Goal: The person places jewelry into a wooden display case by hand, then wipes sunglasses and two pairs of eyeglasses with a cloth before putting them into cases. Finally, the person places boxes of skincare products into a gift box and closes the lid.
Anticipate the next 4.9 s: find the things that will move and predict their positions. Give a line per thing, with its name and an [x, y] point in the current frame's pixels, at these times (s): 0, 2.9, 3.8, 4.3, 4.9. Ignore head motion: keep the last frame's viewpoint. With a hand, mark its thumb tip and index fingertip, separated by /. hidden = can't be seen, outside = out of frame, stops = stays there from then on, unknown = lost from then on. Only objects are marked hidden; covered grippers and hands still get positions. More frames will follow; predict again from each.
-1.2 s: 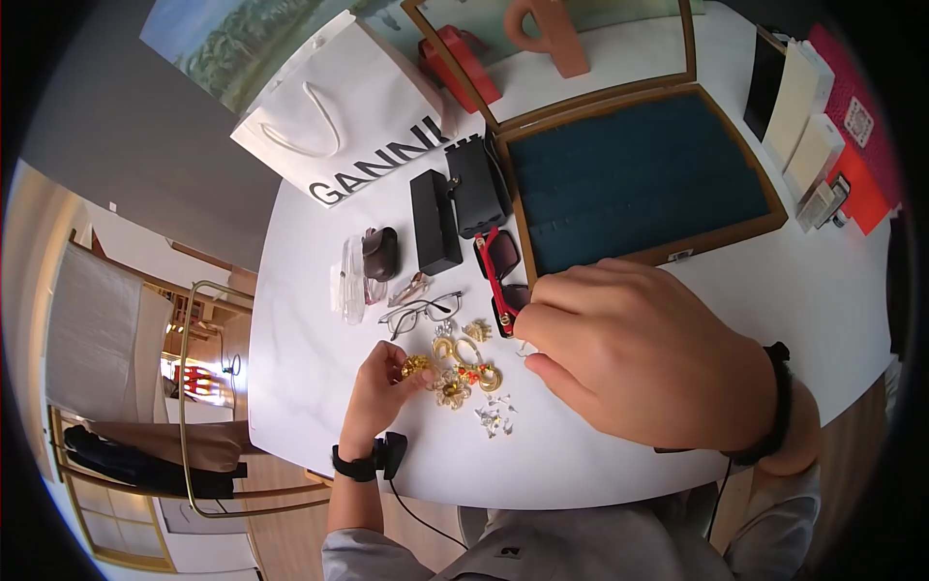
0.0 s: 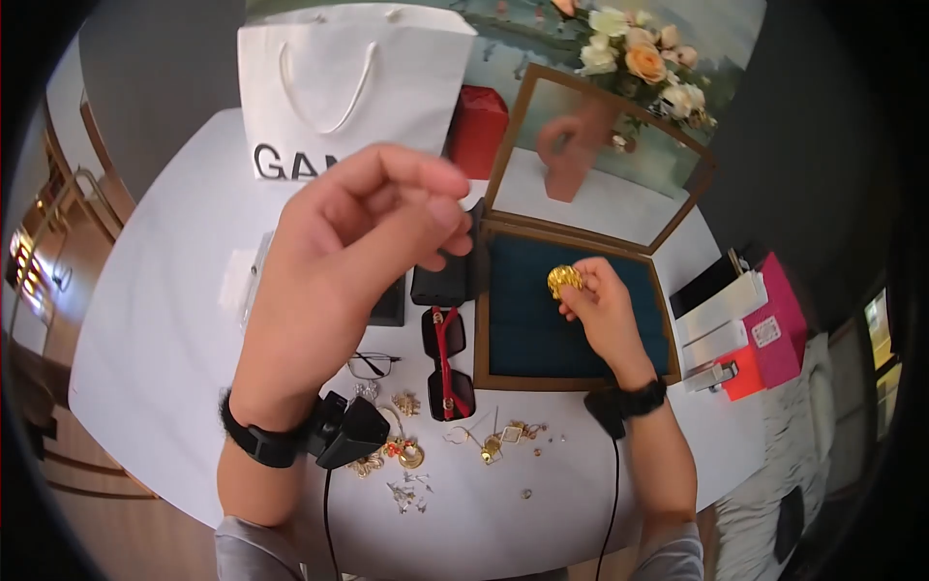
large gold brooch: [563, 280] [503, 274] stops
openwork pearl flower brooch: [367, 462] [522, 280] [535, 275] stops
orange and gold brooch: [393, 449] [393, 449] [393, 449] [473, 370] [558, 274]
left hand: [452, 208]/[457, 189] [406, 165]/[451, 154] [450, 184]/[481, 185] [431, 216]/[475, 213] [456, 197]/[493, 189]
right hand: [566, 287]/[565, 272] [516, 297]/[528, 251] [530, 285]/[541, 268] [407, 461]/[399, 452] [569, 255]/[566, 258]

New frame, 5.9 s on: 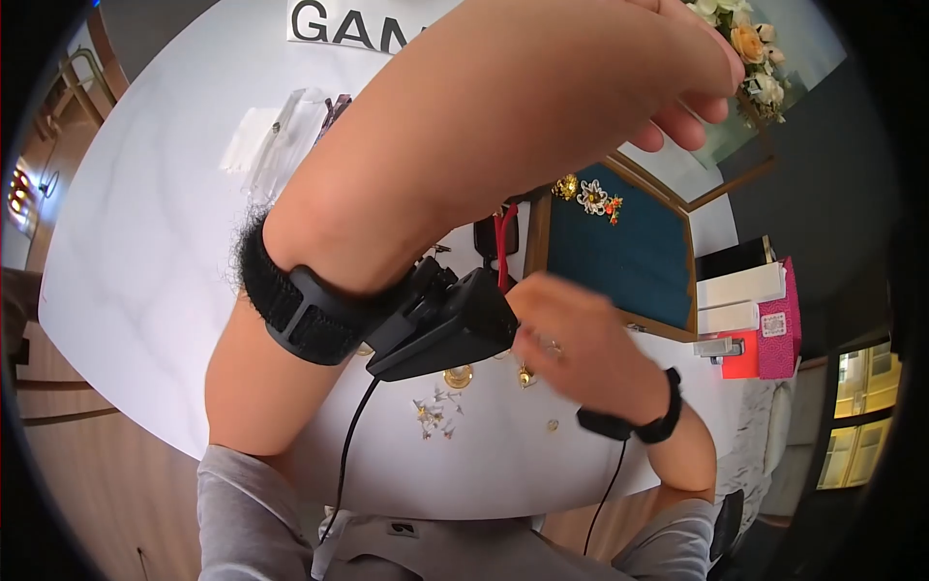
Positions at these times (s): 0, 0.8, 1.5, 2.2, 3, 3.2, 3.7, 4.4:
silver floral sprig brooch: hidden hidden [647, 215] [651, 206] [632, 210] [646, 208] [704, 278] [709, 315]
left hand: [721, 67]/[701, 83] [692, 57]/[673, 65] [659, 234]/[656, 213] [644, 211]/[647, 196] [418, 270]/[424, 244] [409, 251]/[417, 242] [677, 312]/[678, 285] [703, 312]/[703, 270]
right hand: [513, 332]/[504, 315] [429, 312]/[412, 297] [648, 245]/[658, 230] [660, 206]/[655, 201] [641, 210]/[641, 207] [652, 213]/[651, 210] [722, 272]/[717, 256] [716, 310]/[712, 292]

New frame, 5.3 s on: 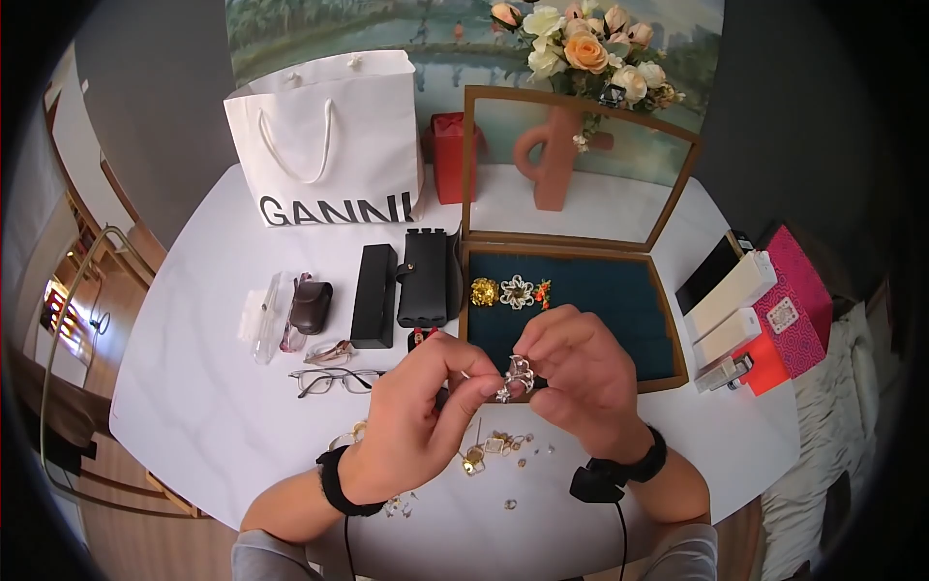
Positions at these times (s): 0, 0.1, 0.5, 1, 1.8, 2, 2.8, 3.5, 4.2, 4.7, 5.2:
silver floral sprig brooch: [517, 378] [517, 379] [520, 387] [517, 385] [519, 383] [519, 384] [528, 385] [527, 388] [493, 399] [575, 269] [562, 294]
left hand: [491, 380]/[481, 374] [491, 385]/[482, 377] [497, 401]/[493, 402] [494, 391]/[485, 382] [497, 394]/[495, 388] [497, 393]/[494, 386] [517, 414]/[523, 401] [500, 390]/[498, 382] [488, 372]/[487, 393] [479, 351]/[501, 353] [452, 341]/[483, 358]
right hand: [540, 395]/[540, 368] [532, 401]/[534, 364] [527, 406]/[531, 393] [523, 405]/[538, 373] [528, 401]/[538, 374] [528, 400]/[537, 373] [535, 387]/[539, 368] [537, 384]/[522, 354] [515, 392]/[507, 383] [590, 263]/[589, 270] [578, 283]/[575, 287]

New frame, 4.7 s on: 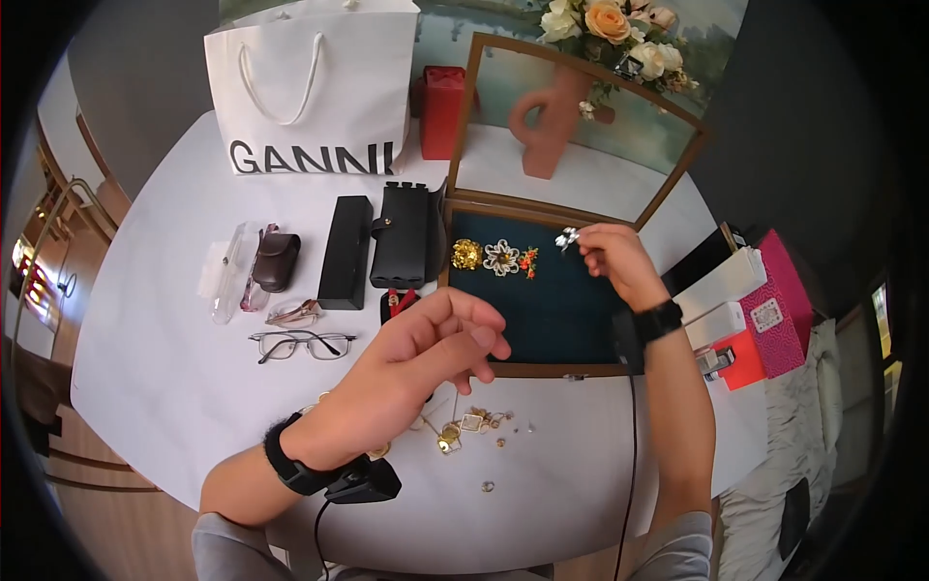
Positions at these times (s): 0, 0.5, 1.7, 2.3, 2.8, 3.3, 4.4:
silver floral sprig brooch: [568, 240] [550, 264] stops
small gold crystal brooch: hidden hidden [347, 389] [545, 251] [571, 266] stops
left hand: [477, 319]/[499, 324] [453, 306]/[485, 329] [305, 416]/[300, 398] [303, 422]/[300, 409] [304, 422]/[300, 411] [303, 422]/[301, 409] [285, 340]/[284, 337]
right hand: [583, 235]/[580, 242] [566, 255]/[562, 258] [375, 388]/[357, 379] [552, 253]/[555, 243] [580, 259]/[576, 260] [587, 253]/[584, 248] [345, 408]/[346, 397]

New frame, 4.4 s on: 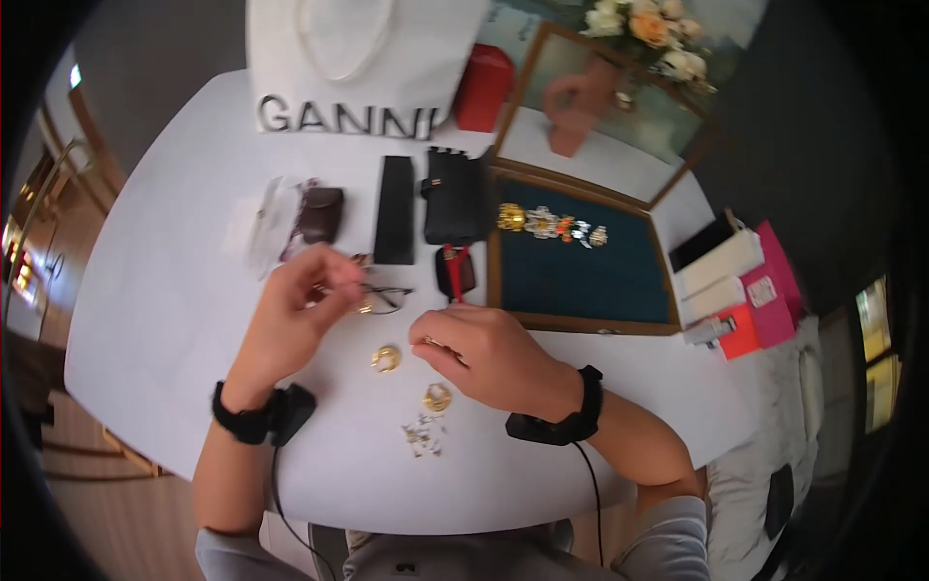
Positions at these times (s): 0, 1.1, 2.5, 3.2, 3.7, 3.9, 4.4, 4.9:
thin oval hoop earring: [434, 344] [617, 240] stops
thin oval hoop earring: [360, 302] [394, 314] [656, 233] [630, 246] stops
chunky gold hoop earring: [385, 357] [385, 357] [385, 357] [388, 353] [421, 334] [437, 338] [464, 346] [651, 240]
left hand: [355, 288]/[354, 285] [386, 308]/[389, 296] [404, 352]/[408, 321] [386, 367]/[388, 346] [423, 337]/[412, 332] [438, 341]/[426, 323] [450, 360]/[443, 326] [440, 408]/[434, 374]
right hand: [425, 356]/[426, 343] [620, 232]/[618, 231] [659, 226]/[656, 224] [630, 239]/[629, 233] [600, 224]/[593, 217] [488, 338]/[471, 325] [477, 351]/[465, 334] [652, 235]/[649, 233]

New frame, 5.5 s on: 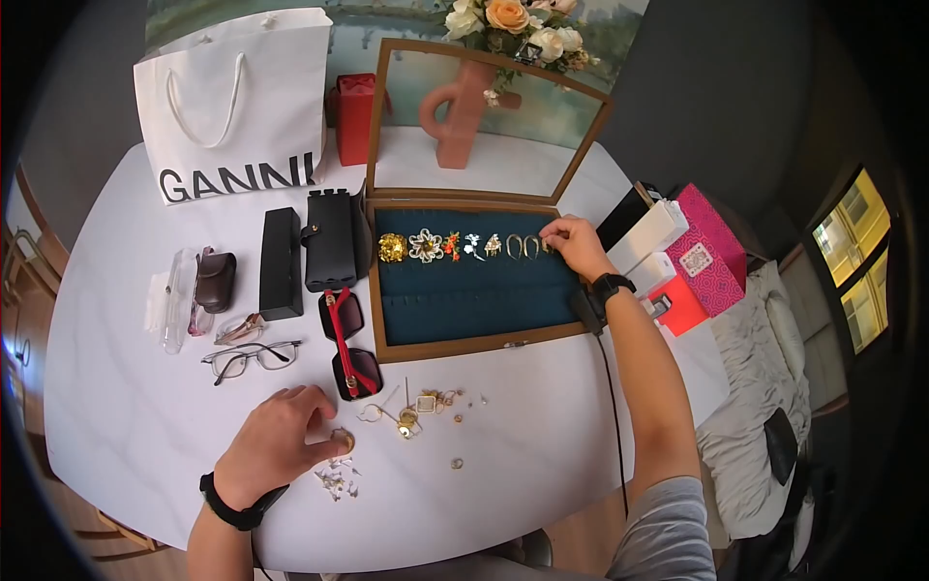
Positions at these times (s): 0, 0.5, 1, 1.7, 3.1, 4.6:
chunky gold hoop earring: [341, 440] [338, 436] [333, 397] [391, 311] [561, 243] [562, 245]
left hand: [348, 453]/[324, 423] [336, 442]/[320, 430] [318, 392]/[322, 383] [324, 400]/[318, 379] [329, 402]/[337, 390] [332, 399]/[339, 393]
right hand: [548, 239]/[544, 236] [559, 234]/[555, 224] [384, 382]/[355, 366] [404, 311]/[395, 301] [561, 245]/[564, 238] [565, 243]/[562, 236]

